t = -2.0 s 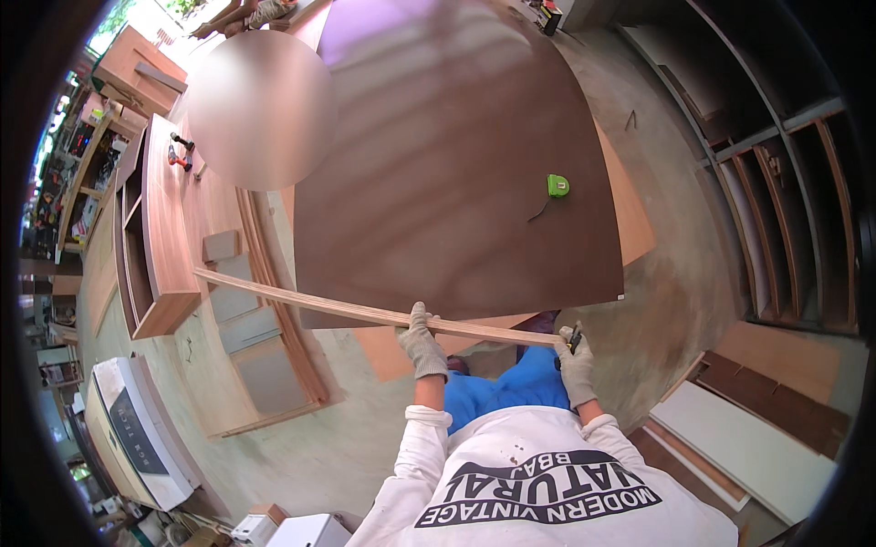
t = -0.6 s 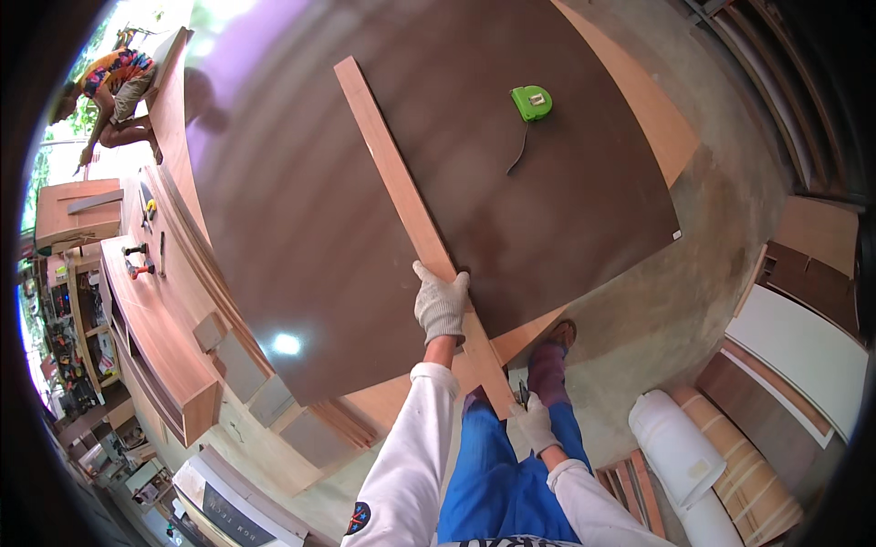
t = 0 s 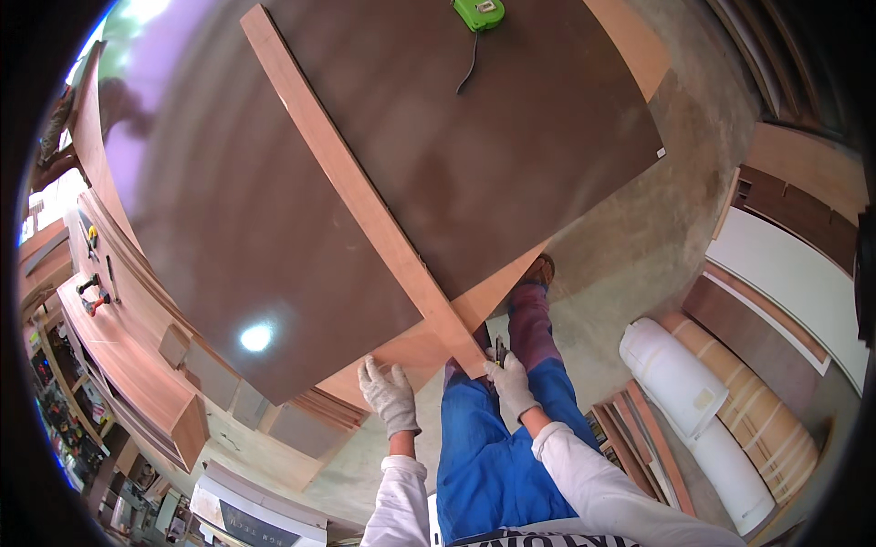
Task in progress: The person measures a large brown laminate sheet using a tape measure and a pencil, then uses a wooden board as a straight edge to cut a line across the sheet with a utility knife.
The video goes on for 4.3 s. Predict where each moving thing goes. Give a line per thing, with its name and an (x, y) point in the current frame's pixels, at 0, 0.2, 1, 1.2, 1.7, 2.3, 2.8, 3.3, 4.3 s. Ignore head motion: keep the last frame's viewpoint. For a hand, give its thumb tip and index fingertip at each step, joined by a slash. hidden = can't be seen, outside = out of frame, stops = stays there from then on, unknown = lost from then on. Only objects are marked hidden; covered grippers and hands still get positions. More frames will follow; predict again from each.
long wooden board: (370, 212) (372, 208) (394, 205) (390, 204) (395, 204) (398, 229) (397, 222) (393, 223) (395, 197)
utility knife: (501, 353) (510, 344) (549, 323) (535, 310) (500, 294) (502, 303) (501, 290) (499, 290) (488, 282)
left hand: (397, 366)/(367, 357) (424, 357)/(398, 344) (459, 304)/(435, 284) (455, 313)/(434, 290) (460, 312)/(435, 291) (462, 365)/(434, 366) (460, 362)/(439, 367) (459, 363)/(439, 367) (501, 323)/(461, 316)
right hand: (486, 365)/(491, 355) (495, 359)/(499, 349) (531, 336)/(537, 326) (533, 320)/(528, 314) (504, 308)/(509, 292) (501, 318)/(507, 297) (503, 306)/(504, 284) (501, 305)/(503, 283) (495, 301)/(504, 293)

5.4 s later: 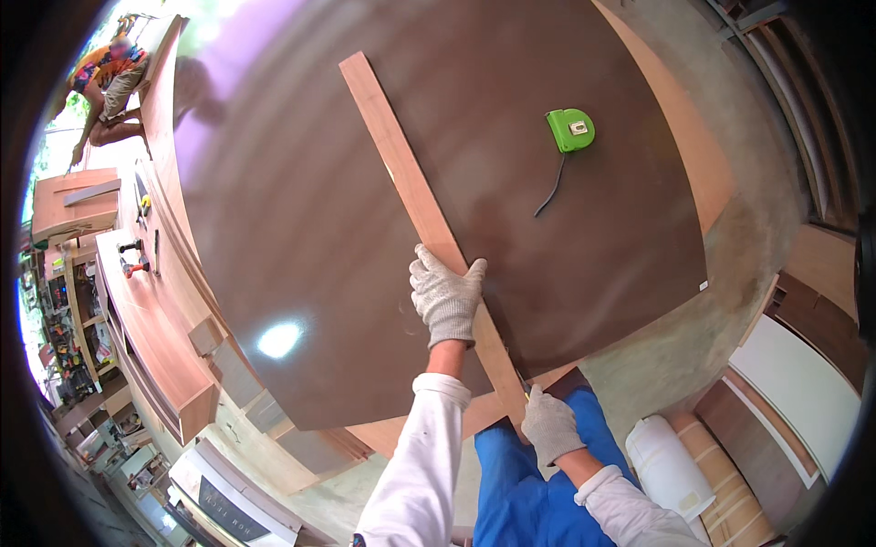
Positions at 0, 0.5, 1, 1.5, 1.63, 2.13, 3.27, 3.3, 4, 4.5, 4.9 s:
long wooden board: (439, 243) (436, 243) (437, 240) (439, 244) (438, 246) (437, 243) (451, 262) (452, 263) (436, 243) (442, 238) (442, 230)
utility knife: (527, 392) (526, 393) (527, 393) (525, 395) (525, 396) (524, 395) (528, 391) (529, 389) (526, 393) (528, 390) (488, 267)
left hand: (480, 264)/(417, 251) (473, 275)/(425, 269) (476, 275)/(428, 268) (475, 274)/(428, 268) (474, 273)/(426, 267) (475, 273)/(428, 266) (488, 374)/(484, 357) (486, 373)/(480, 356) (461, 299)/(430, 281) (465, 290)/(434, 274) (460, 278)/(437, 273)
right hand: (531, 411)/(540, 398) (533, 414)/(541, 395) (529, 413)/(540, 396) (530, 414)/(538, 397) (529, 414)/(537, 398) (529, 414)/(536, 399) (532, 403)/(538, 394) (532, 404)/(538, 395) (529, 408)/(539, 395) (535, 407)/(542, 396) (487, 286)/(495, 268)

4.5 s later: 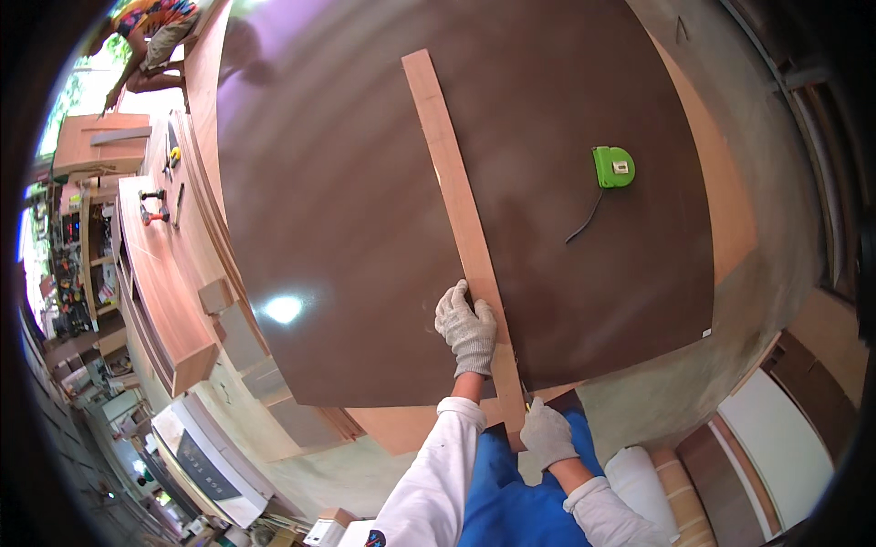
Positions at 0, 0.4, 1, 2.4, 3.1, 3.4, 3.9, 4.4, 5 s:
long wooden board: (472, 248) (472, 240) (474, 239) (476, 245) (479, 241) (474, 264) (477, 269) (478, 262) (467, 242)
utility knife: (527, 402) (513, 284) (496, 260) (491, 254) (496, 249) (490, 260) (519, 377) (532, 422) (485, 248)
left hand: (485, 300)/(459, 281) (482, 288)/(461, 280) (486, 288)/(463, 279) (489, 292)/(464, 276) (479, 289)/(462, 276) (478, 285)/(460, 274) (478, 284)/(459, 274) (476, 287)/(461, 276) (485, 288)/(460, 276)
right hand: (531, 419)/(539, 409) (510, 302)/(518, 286) (493, 276)/(506, 261) (482, 274)/(502, 268) (483, 265)/(497, 267) (483, 279)/(498, 282) (518, 390)/(529, 388) (525, 430)/(537, 428) (481, 266)/(497, 263)

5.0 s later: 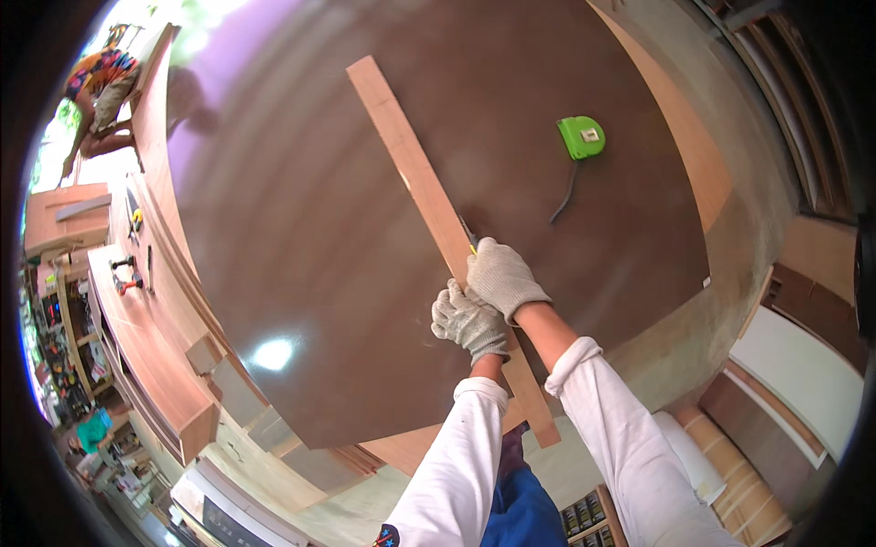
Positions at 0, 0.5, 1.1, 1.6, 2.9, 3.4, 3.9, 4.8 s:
long wooden board: (452, 243) (459, 241) (461, 243) (459, 241) (466, 267) (451, 244) (459, 241) (459, 240)
utility knife: (474, 245) (477, 240) (487, 246) (479, 249) (540, 385) (553, 347) (479, 246) (482, 249)
right hand: (473, 264)/(489, 259) (478, 256)/(489, 252) (482, 260)/(497, 260) (475, 272)/(490, 265) (542, 400)/(553, 396) (547, 365)/(560, 366) (478, 260)/(491, 261) (483, 261)/(497, 261)

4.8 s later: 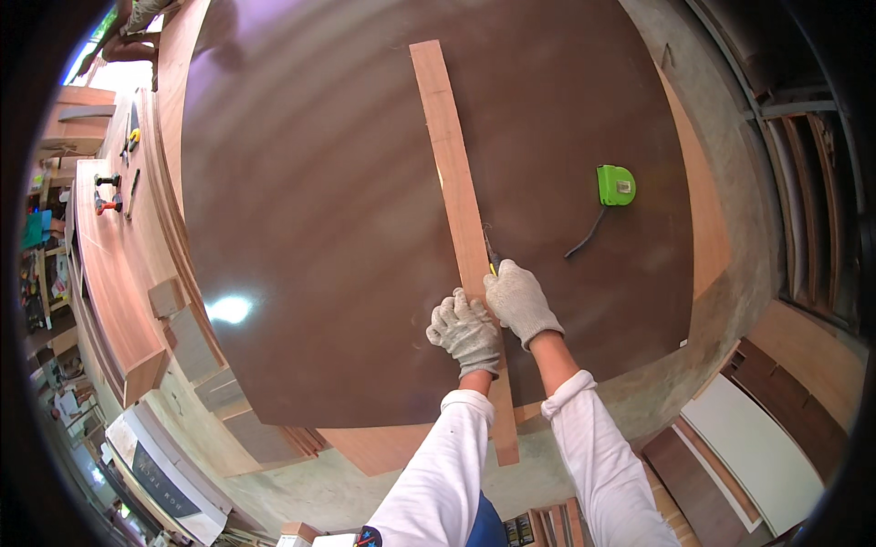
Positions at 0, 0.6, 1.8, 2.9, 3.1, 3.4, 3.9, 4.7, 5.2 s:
long wooden board: (469, 249) (464, 252) (458, 256) (462, 249) (452, 250) (397, 276) (344, 421) (374, 293) (373, 292)
utility knife: (493, 264) (492, 263) (535, 465) (506, 441) (508, 456) (548, 465) (561, 399) (562, 293) (575, 291)
left hand: (477, 302)/(459, 291) (478, 303)/(457, 290) (477, 295)/(458, 282) (447, 304)/(430, 294) (482, 339)/(442, 319) (482, 372)/(478, 361) (379, 423)/(380, 414) (391, 310)/(397, 311) (384, 420)/(372, 416)
right hand: (492, 276)/(503, 279) (489, 285)/(497, 287) (531, 475)/(536, 476) (497, 446)/(510, 436) (500, 462)/(511, 452) (541, 470)/(542, 460) (580, 380)/(577, 369) (577, 293)/(573, 281) (582, 295)/(581, 283)

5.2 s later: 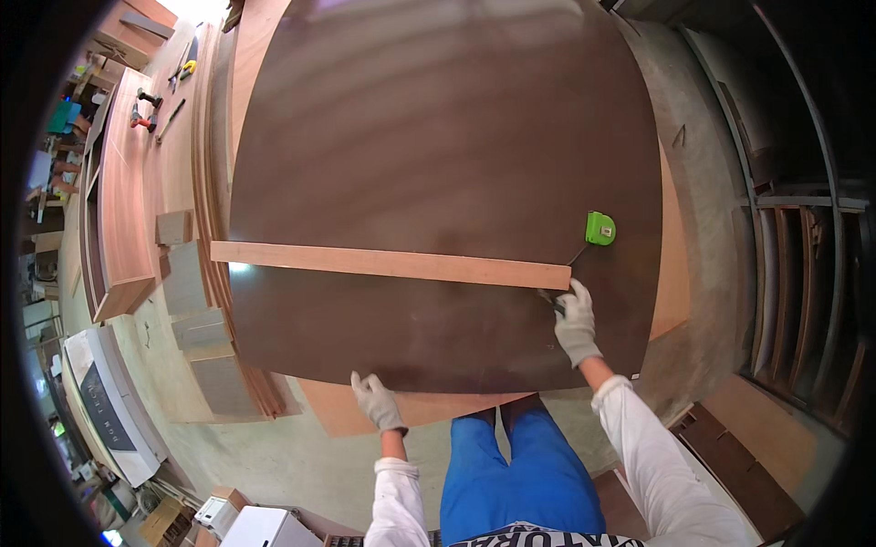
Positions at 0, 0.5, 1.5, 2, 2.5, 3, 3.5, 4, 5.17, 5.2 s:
long wooden board: (387, 264) (403, 258) (403, 258) (403, 258) (403, 258) (403, 258) (403, 258) (403, 258) (429, 298) (430, 297)
utility knife: (556, 304) (590, 412) (591, 389) (576, 399) (572, 396) (592, 393) (596, 403) (626, 337) (544, 274) (544, 273)
large brown laminate sheet: (452, 157) (485, 161) (461, 127) (453, 132) (423, 117) (446, 128) (471, 157) (472, 201) stops
left hand: (366, 375)/(353, 371) (347, 361)/(329, 364) (439, 385)/(417, 401) (282, 363)/(275, 374) (282, 361)/(281, 361) (312, 379)/(309, 386) (340, 389)/(333, 399) (402, 314)/(377, 307) (405, 304)/(378, 302) (406, 303)/(379, 302)
right hand: (561, 308)/(562, 298) (605, 394)/(598, 395) (608, 372)/(603, 374) (595, 379)/(590, 377) (588, 374)/(584, 374) (604, 374)/(600, 376) (611, 385)/(611, 389) (613, 348)/(618, 340) (551, 283)/(541, 265) (552, 281)/(541, 265)

